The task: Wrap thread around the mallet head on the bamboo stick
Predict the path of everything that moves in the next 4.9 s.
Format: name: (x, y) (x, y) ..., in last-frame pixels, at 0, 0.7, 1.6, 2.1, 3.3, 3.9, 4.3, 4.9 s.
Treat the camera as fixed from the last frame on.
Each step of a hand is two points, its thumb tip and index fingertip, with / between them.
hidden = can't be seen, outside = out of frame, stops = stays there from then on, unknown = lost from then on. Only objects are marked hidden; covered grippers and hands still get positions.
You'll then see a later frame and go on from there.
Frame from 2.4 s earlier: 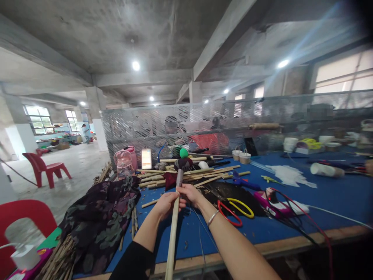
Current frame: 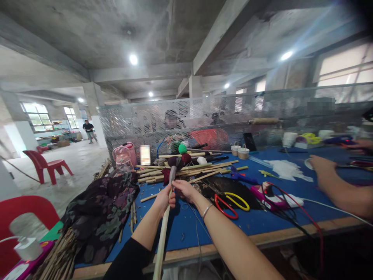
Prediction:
bamboo stick with dark mallet head: (166, 212) (166, 187) (164, 204) (166, 210) (170, 211) (172, 213) (176, 212) (178, 209)
grey thread: (196, 219) (188, 204) (188, 221) (197, 224) (195, 221) stops
left hand: (171, 182)/(173, 191) (165, 181)/(169, 191) (168, 183)/(169, 191) (166, 183)/(171, 193) (179, 184)/(177, 189) (179, 185)/(177, 190) (179, 184)/(179, 191) (181, 190)/(182, 194)
right hand: (172, 181)/(174, 186) (188, 164)/(183, 154) (168, 186)/(167, 191) (177, 189)/(180, 197) (174, 183)/(178, 186) (175, 184)/(177, 187) (176, 183)/(178, 185) (176, 186)/(177, 190)

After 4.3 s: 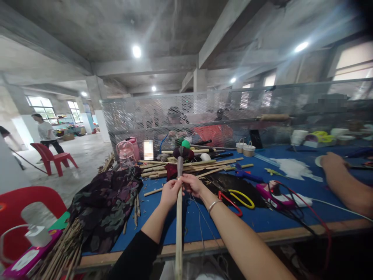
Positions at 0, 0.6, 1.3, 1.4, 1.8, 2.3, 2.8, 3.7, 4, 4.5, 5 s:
left hand: (183, 179)/(182, 186) (185, 186)/(186, 190) (183, 189)/(179, 195) (184, 190)/(177, 195) (183, 190)/(182, 192) (183, 188)/(181, 192) (182, 186)/(179, 192) (183, 188)/(181, 192) (184, 189)/(176, 193) (184, 190)/(176, 194) (183, 187)/(182, 193)
right hand: (180, 178)/(182, 181) (180, 181)/(180, 185) (176, 184)/(180, 187) (175, 185)/(180, 188) (177, 184)/(179, 187) (178, 183)/(178, 185) (177, 183)/(180, 185) (177, 184)/(180, 187) (176, 186)/(180, 188) (176, 186)/(180, 188) (178, 184)/(179, 186)

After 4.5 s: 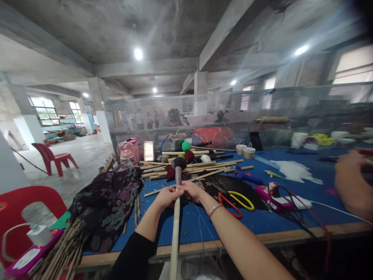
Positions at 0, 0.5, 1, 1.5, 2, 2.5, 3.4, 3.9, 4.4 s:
bamboo stick with dark mallet head: (177, 208) (179, 209) (180, 208) (179, 210) (191, 208) (181, 204) (179, 209) (179, 206) (180, 205)
thin bare bamboo stick: (154, 193) (154, 193) (154, 193) (154, 193) (168, 188) (153, 183) stops
left hand: (184, 191)/(176, 195) (183, 188)/(182, 194) (183, 187)/(182, 191) (183, 191)/(177, 195) (168, 192)/(166, 189) (178, 178)/(177, 186) (185, 192)/(178, 196) (185, 193)/(178, 195) (184, 190)/(180, 193)
right hand: (176, 187)/(180, 189) (178, 185)/(179, 187) (179, 182)/(179, 185) (177, 184)/(180, 187) (183, 179)/(183, 182) (182, 178)/(184, 182) (177, 185)/(182, 188) stops

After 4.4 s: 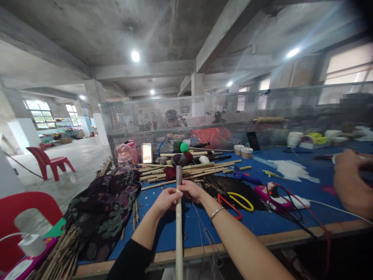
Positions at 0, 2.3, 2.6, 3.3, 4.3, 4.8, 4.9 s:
bamboo stick with dark mallet head: (179, 208) (154, 210) (154, 208) (154, 210) stops
grey thread: (199, 218) (192, 207) (192, 200) (194, 182) (203, 224) (195, 222) (193, 221)
left hand: (183, 193)/(179, 196) (154, 182)/(157, 188) (154, 182)/(158, 188) (155, 182)/(158, 188) (159, 183)/(161, 189) stops
right hand: (176, 187)/(180, 189) (177, 175)/(180, 174) unknown

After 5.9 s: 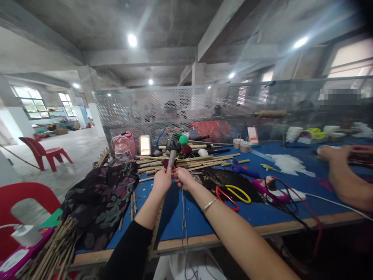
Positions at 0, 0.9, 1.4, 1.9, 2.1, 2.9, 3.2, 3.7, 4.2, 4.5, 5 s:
bamboo stick with dark mallet head: (163, 194) (169, 200) (171, 202) (172, 200) (172, 200) (179, 204) (176, 205) stops
grey thread: (184, 212) (185, 217) (185, 217) (187, 219) (188, 218) (189, 218) (190, 217) (191, 216) stops
left hand: (171, 169)/(171, 176) (177, 176)/(174, 179) (181, 179)/(175, 181) (180, 180)/(179, 186) (182, 185)/(175, 188) (181, 186)/(177, 191) (182, 187)/(175, 191) (182, 189)/(176, 192) (181, 188)/(180, 191) (182, 188)/(176, 191) (181, 188)/(175, 192)
right hand: (173, 176)/(172, 173) (172, 175)/(172, 175) (174, 177)/(174, 178) (178, 176)/(179, 180) (176, 177)/(180, 181) (175, 179)/(175, 181) (172, 181)/(176, 183) stops

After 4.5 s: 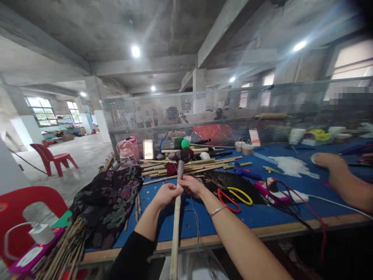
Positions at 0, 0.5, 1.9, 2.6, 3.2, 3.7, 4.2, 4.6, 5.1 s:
bamboo stick with dark mallet head: (178, 205) (178, 205) (178, 204) (176, 206) (176, 205) (161, 202) stops
grey thread: (195, 215) (196, 216) (195, 216) (195, 217) (194, 216) (183, 197) (195, 210) (196, 206) (195, 190)
left hand: (184, 189)/(178, 193) (183, 189)/(177, 193) (182, 187)/(178, 192) (182, 188)/(176, 192) (181, 184)/(178, 189) (169, 177)/(167, 182) (168, 181)/(166, 185) stops
right hand: (177, 181)/(181, 183) (176, 183)/(180, 185) (176, 183)/(179, 185) (175, 184)/(178, 185) (175, 182)/(178, 185) (186, 205)/(188, 211) unknown

